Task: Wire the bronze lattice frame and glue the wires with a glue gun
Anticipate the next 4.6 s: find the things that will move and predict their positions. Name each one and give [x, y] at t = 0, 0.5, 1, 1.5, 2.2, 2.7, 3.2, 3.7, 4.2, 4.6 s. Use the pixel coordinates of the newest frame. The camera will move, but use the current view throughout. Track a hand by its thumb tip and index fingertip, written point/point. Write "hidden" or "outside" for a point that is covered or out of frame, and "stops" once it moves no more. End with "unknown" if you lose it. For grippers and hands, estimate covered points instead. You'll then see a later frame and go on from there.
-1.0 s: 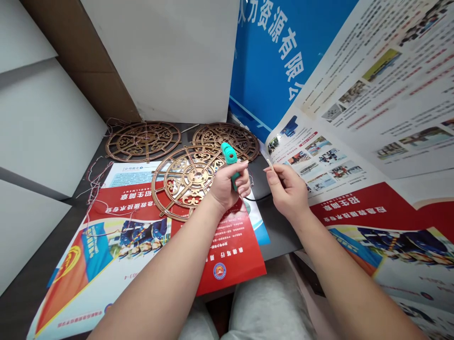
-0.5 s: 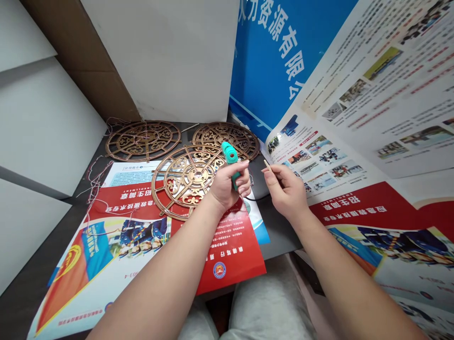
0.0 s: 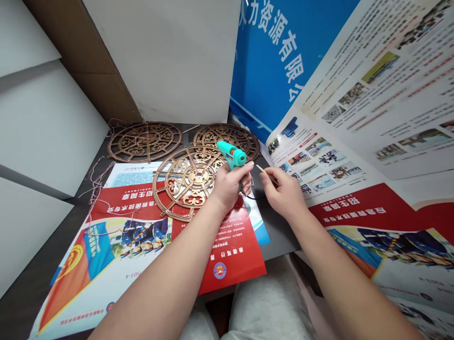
teal glue gun: [233, 156] [238, 157] [248, 159] [248, 160] [251, 160] [253, 161] [250, 160] [252, 161] stops
thin wooden stick: [264, 172] [260, 182] [264, 183] [268, 185] stops
left hand: [257, 163]/[241, 177] [263, 164]/[248, 176] [270, 174]/[253, 169] [265, 174]/[252, 167] [264, 178]/[254, 168] [259, 179]/[254, 170] stops
right hand: [262, 176]/[262, 177] [258, 180]/[255, 183] [258, 180]/[259, 185] [270, 172]/[270, 170] [261, 180]/[263, 166] [260, 182]/[264, 170] stops

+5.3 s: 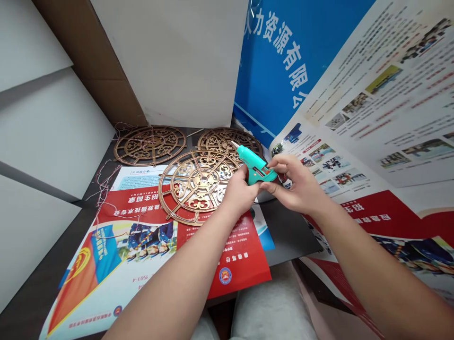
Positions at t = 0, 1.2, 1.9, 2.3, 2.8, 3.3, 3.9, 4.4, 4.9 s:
right hand: [264, 185]/[268, 169] [267, 188]/[268, 177] [262, 173]/[268, 161] [266, 174]/[268, 162] [274, 169]/[273, 169] stops

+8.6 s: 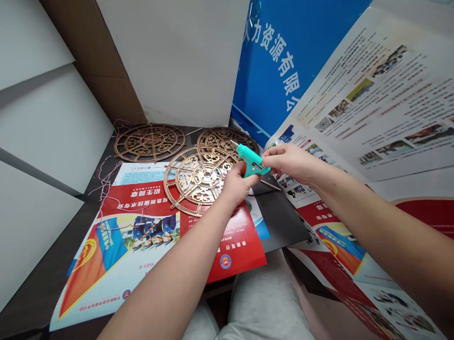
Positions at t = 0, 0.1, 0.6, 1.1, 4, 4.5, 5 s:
right hand: [264, 166]/[262, 166] [264, 167]/[262, 166] [263, 168]/[264, 168] [274, 158]/[276, 163] unknown

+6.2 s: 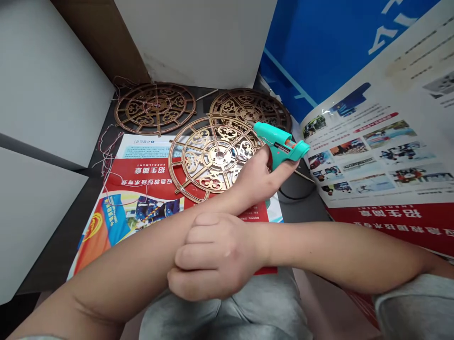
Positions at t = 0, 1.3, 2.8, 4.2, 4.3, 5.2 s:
teal glue gun: [279, 145] [277, 145] [270, 139] [265, 136] [265, 136] [268, 137]
thin wooden stick: [302, 176] [302, 176] [302, 176] [308, 152] [335, 152] [359, 152]
left hand: [300, 156]/[287, 154] [299, 157]/[283, 158] [292, 150]/[281, 152] [291, 141]/[280, 152] [291, 141]/[280, 153] [293, 147]/[284, 158]
right hand: [183, 279]/[175, 277] [184, 271]/[174, 272] [198, 287]/[187, 263] [312, 159]/[312, 157] [339, 148]/[337, 140] [363, 148]/[338, 152]

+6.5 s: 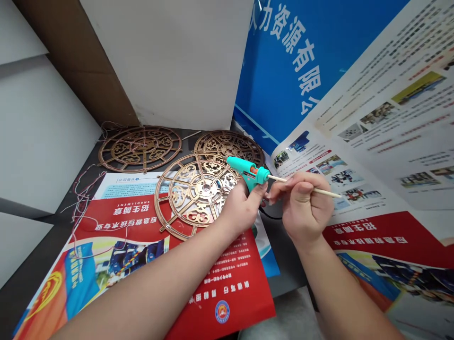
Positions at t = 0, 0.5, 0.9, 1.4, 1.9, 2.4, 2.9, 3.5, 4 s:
teal glue gun: [248, 173] [245, 175] [252, 179] [275, 188] [300, 186] [304, 189] [278, 183] [268, 183] [260, 184]
thin wooden stick: [305, 186] [298, 180] [301, 198] [314, 207] [337, 216] [334, 214] [312, 193] [301, 189] [291, 187]
left hand: [269, 181]/[264, 188] [268, 184]/[261, 183] [270, 193]/[262, 186] [284, 204]/[278, 202] [316, 214]/[290, 211] [313, 214]/[299, 205] [312, 200]/[297, 201] [303, 196]/[293, 179] [294, 184]/[281, 205]
right hand: [299, 183]/[288, 185] [289, 175]/[276, 174] [290, 197]/[282, 186] [309, 212]/[298, 202] [326, 223]/[314, 215] [330, 221]/[320, 216] [320, 200]/[311, 194] [324, 196]/[309, 193] [304, 194]/[298, 194]

